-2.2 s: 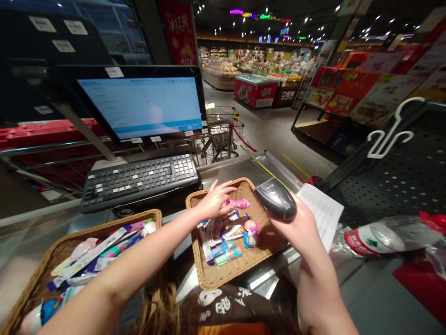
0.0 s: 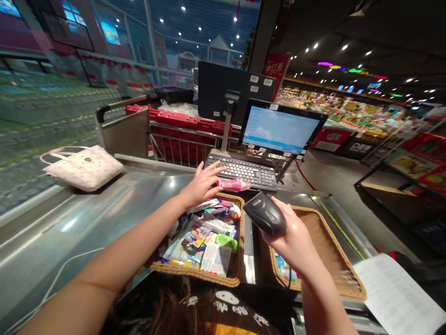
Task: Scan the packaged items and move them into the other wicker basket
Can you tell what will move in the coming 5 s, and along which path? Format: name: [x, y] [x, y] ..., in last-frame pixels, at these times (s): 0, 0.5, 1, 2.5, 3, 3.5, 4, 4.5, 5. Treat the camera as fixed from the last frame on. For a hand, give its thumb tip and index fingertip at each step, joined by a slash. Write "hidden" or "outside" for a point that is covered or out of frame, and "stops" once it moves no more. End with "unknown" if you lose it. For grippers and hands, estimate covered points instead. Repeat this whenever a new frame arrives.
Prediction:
black handheld barcode scanner: [266, 213] [243, 218] [236, 219] [356, 243] [360, 237] [354, 234] [347, 229] [311, 230] [290, 233]
pink candy tube: [233, 184] [200, 216] [180, 252] [188, 244] stops
white and purple candy stick pack: hidden hidden hidden hidden hidden [313, 223] [310, 199] [283, 193] [262, 192]
left hand: [222, 187]/[221, 186] [189, 218]/[194, 215] [172, 246]/[176, 246] [294, 247]/[296, 242] unknown
right hand: [268, 229]/[260, 212] [245, 233]/[238, 215] [237, 233]/[231, 219] [348, 253]/[350, 232] [353, 248]/[353, 230] unknown

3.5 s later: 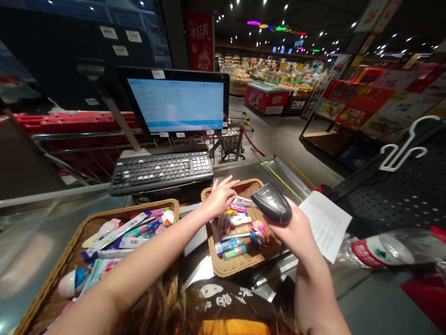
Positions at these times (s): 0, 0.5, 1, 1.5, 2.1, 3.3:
black handheld barcode scanner: [262, 207] [246, 212] [202, 234] [176, 251] [145, 262] [101, 278]
white and purple candy stick pack: [243, 202] [220, 185] [189, 189] [167, 196] [144, 215] [106, 316]
left hand: [234, 197]/[237, 202] [196, 182]/[204, 186] [145, 191]/[160, 192] [108, 203]/[129, 203] [70, 232]/[96, 229] outside/[50, 329]

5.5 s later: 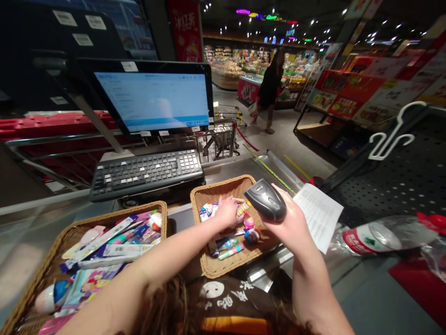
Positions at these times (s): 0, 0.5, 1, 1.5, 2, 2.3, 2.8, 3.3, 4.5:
black handheld barcode scanner: [266, 200] [264, 198] [233, 186] [184, 204] [157, 226] [145, 238] [119, 257] [107, 267] [204, 229]
orange striped candy roll: hidden [222, 189] [185, 180] [138, 180] [106, 192] [92, 207] [75, 250] [67, 307] hidden
right hand: [260, 213]/[264, 190] [259, 213]/[260, 189] [229, 204]/[230, 175] [190, 220]/[176, 203] [167, 242]/[145, 225] [158, 256]/[133, 241] [132, 276]/[107, 264] [115, 289]/[96, 274] [204, 248]/[199, 218]

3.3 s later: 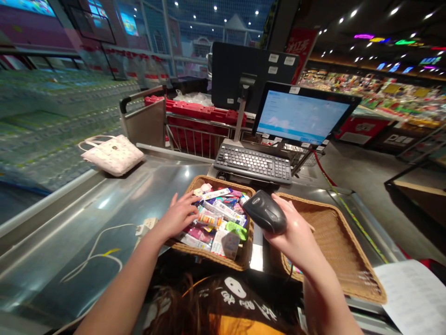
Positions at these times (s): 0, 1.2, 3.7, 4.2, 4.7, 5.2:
black handheld barcode scanner: [265, 211] [331, 228] [419, 256] [415, 255] [410, 254] [426, 251]
pink and white candy egg: [333, 247] [333, 247] [333, 247] [333, 247] [338, 247] [398, 214]
left hand: [197, 214]/[197, 220] [271, 206]/[271, 201] [320, 244]/[318, 244] unknown
right hand: [267, 227]/[259, 212] [326, 242]/[329, 217] [406, 266]/[417, 243] [402, 265]/[412, 241] [398, 263]/[406, 240] [409, 258]/[421, 237]

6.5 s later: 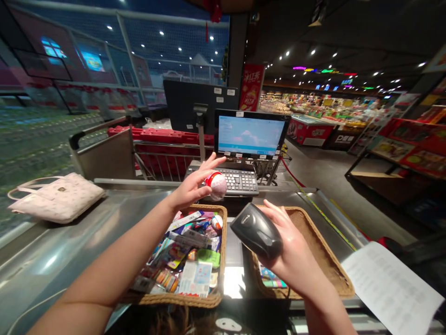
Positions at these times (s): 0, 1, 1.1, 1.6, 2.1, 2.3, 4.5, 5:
black handheld barcode scanner: [256, 231] [239, 243] [238, 245] [236, 243] [278, 237] [316, 239] [356, 245] [360, 247]
pink and white candy egg: [217, 185] [203, 207] [203, 213] [203, 218] hidden hidden [189, 225] [189, 225]
blue and white candy egg: [298, 277] [298, 277] [298, 277] [298, 277] [298, 277] [298, 277] [298, 277] [303, 269]
left hand: [215, 193]/[226, 180] [205, 212]/[215, 204] [207, 217]/[215, 210] [206, 225]/[210, 225] [225, 215]/[230, 208] [255, 224]/[261, 216] [294, 285]/[300, 277] unknown
right hand: [260, 243]/[251, 217] [244, 259]/[233, 236] [242, 260]/[232, 238] [242, 259]/[231, 236] [280, 253]/[275, 230] [311, 253]/[312, 228] [350, 257]/[353, 236] [353, 259]/[354, 238]

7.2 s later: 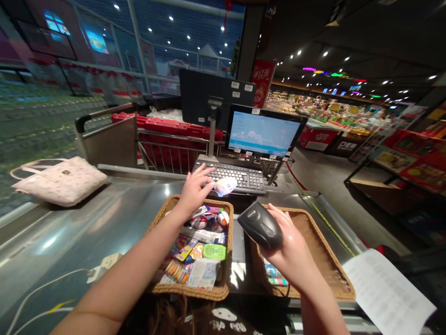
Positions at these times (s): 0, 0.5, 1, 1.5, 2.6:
black handheld barcode scanner: [261, 225] [246, 231] [237, 234] [265, 233] [383, 254]
blue and white candy egg: [225, 186] [194, 200] [178, 210] hidden [242, 203]
left hand: [213, 183]/[215, 188] [185, 196]/[186, 202] [172, 207]/[172, 210] [202, 198]/[204, 193] [291, 250]/[290, 247]
right hand: [267, 243]/[256, 221] [249, 247]/[240, 228] [240, 248]/[231, 232] [267, 248]/[263, 226] [375, 264]/[381, 242]

